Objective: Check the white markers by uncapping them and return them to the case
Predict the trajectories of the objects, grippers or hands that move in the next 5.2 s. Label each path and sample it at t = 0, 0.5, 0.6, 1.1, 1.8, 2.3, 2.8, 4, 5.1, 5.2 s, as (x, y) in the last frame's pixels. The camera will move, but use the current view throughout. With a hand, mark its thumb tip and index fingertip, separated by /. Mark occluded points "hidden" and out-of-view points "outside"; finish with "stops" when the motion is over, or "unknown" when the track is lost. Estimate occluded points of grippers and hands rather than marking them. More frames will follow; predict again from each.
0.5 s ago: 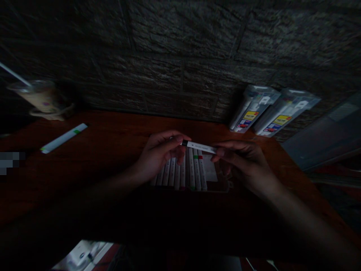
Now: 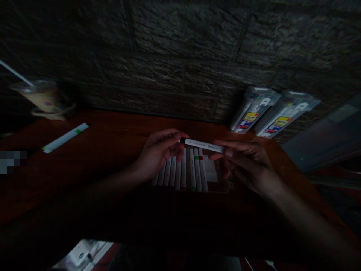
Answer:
white marker with black band: (199, 144) (200, 144) (202, 143) (206, 140) (207, 142) (210, 151) (209, 159) (206, 150) (205, 141) (206, 141)
left hand: (184, 136)/(188, 138) (187, 138)/(191, 139) (189, 139)/(192, 139) (185, 138)/(196, 133) (188, 141)/(196, 136) (195, 151)/(199, 146) (200, 162)/(200, 157) (193, 147)/(195, 146) (185, 136)/(194, 134) (185, 136)/(194, 134)
right hand: (224, 153)/(215, 142) (221, 150)/(217, 143) (223, 146)/(219, 140) (228, 138)/(227, 141) (229, 139)/(228, 142) (214, 154)/(212, 151) (206, 162)/(208, 159) (212, 156)/(211, 151) (229, 138)/(225, 147) (229, 136)/(226, 146)

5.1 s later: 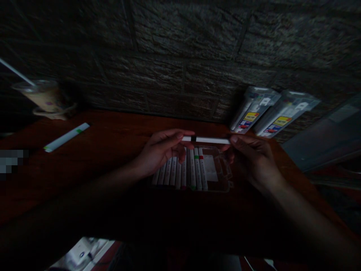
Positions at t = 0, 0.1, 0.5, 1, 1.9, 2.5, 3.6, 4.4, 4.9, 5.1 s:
white marker with black band: (205, 140) (206, 140) (209, 140) (210, 140) (209, 152) (210, 163) (206, 153) (202, 142) (204, 141) (205, 140)
left hand: (185, 136)/(194, 133) (185, 136)/(195, 133) (188, 140)/(200, 133) (191, 142)/(201, 132) (195, 152)/(199, 149) (201, 162)/(202, 161) (195, 150)/(197, 148) (187, 136)/(191, 136) (186, 135)/(194, 135) (185, 135)/(196, 134)
right hand: (229, 138)/(225, 146) (229, 136)/(226, 146) (228, 134)/(231, 140) (229, 137)/(229, 140) (213, 151)/(213, 154) (204, 167)/(204, 162) (210, 158)/(211, 153) (225, 145)/(221, 142) (228, 139)/(226, 141) (229, 139)/(227, 141)

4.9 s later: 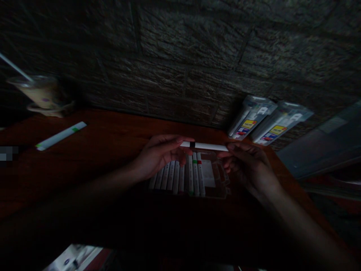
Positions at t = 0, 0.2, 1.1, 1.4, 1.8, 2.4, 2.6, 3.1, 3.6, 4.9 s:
white marker with black band: (204, 146) (205, 145) (206, 150) (207, 155) (207, 163) (210, 167) (209, 165) (204, 155) (200, 149) (207, 146)
left hand: (186, 140)/(194, 141) (186, 140)/(196, 140) (190, 146)/(195, 143) (194, 152)/(196, 149) (200, 164)/(198, 162) (201, 169)/(204, 165) (201, 167)/(202, 165) (193, 151)/(196, 150) (191, 145)/(192, 145) (188, 143)/(200, 139)
right hand: (227, 146)/(225, 147) (228, 146)/(226, 148) (221, 150)/(219, 152) (212, 159)/(212, 158) (205, 166)/(206, 164) (203, 169)/(205, 167) (204, 167)/(204, 166) (211, 161)/(208, 155) (220, 153)/(216, 158) (225, 146)/(225, 148)

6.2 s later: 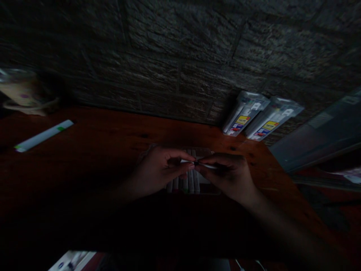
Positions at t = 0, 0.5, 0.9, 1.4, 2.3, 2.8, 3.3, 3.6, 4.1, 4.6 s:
white marker with black band: (204, 165) (202, 166) (198, 166) (198, 158) (192, 147) (197, 145) (200, 143) (201, 142) (201, 146) (199, 158)
left hand: (195, 166)/(195, 164) (196, 171)/(196, 166) (194, 167)/(198, 166) (190, 154)/(192, 154) (182, 143)/(186, 145) (184, 141)/(190, 142) (180, 139)/(189, 138) (181, 141)/(191, 137) (183, 142)/(189, 141) (190, 157)/(189, 155)
right hand: (198, 170)/(196, 166) (198, 171)/(197, 168) (198, 170)/(197, 165) (202, 163)/(202, 157) (217, 149)/(211, 144) (220, 141)/(217, 145) (220, 139)/(221, 145) (221, 138)/(223, 145) (215, 144)/(215, 146) (202, 160)/(203, 158)

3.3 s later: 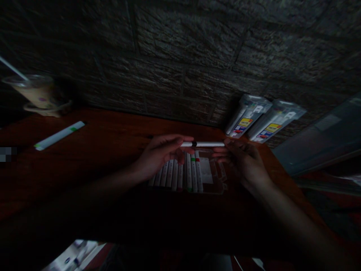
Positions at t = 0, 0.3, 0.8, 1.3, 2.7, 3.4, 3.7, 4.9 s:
white marker with black band: (204, 144) (204, 143) (204, 147) (202, 158) (201, 149) (200, 144) (203, 144) (205, 146)
left hand: (185, 140)/(193, 139) (186, 142)/(195, 138) (187, 143)/(193, 142) (194, 157)/(193, 155) (187, 145)/(191, 144) (185, 142)/(189, 139) (185, 139)/(192, 137) (188, 145)/(194, 142)
right hand: (223, 140)/(223, 146) (224, 140)/(226, 147) (218, 145)/(218, 147) (205, 160)/(207, 159) (211, 155)/(211, 150) (221, 148)/(215, 149) (227, 142)/(222, 148) (225, 141)/(225, 146)

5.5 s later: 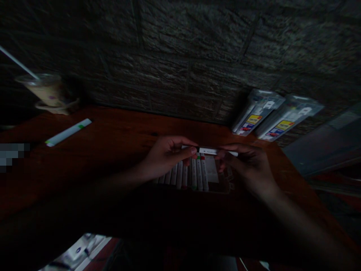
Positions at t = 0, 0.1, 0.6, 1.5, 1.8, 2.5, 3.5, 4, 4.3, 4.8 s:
white marker with black band: (210, 151) (211, 154) (209, 164) (202, 150) (200, 146) (195, 143) (208, 179) (201, 152) (206, 150) (213, 171)
left hand: (198, 151)/(199, 149) (200, 154)/(200, 152) (205, 167)/(204, 165) (194, 141)/(196, 146) (190, 138)/(190, 142) (190, 132)/(189, 132) (205, 183)/(223, 177) (198, 149)/(198, 143) (197, 147)/(194, 144) (201, 168)/(203, 163)
right hand: (218, 153)/(217, 150) (215, 156)/(215, 153) (206, 168)/(208, 164) (216, 159)/(215, 153) (222, 154)/(216, 148) (213, 163)/(206, 152) (209, 170)/(202, 165) (210, 166)/(205, 160) (217, 157)/(217, 154) (214, 178)/(214, 172)

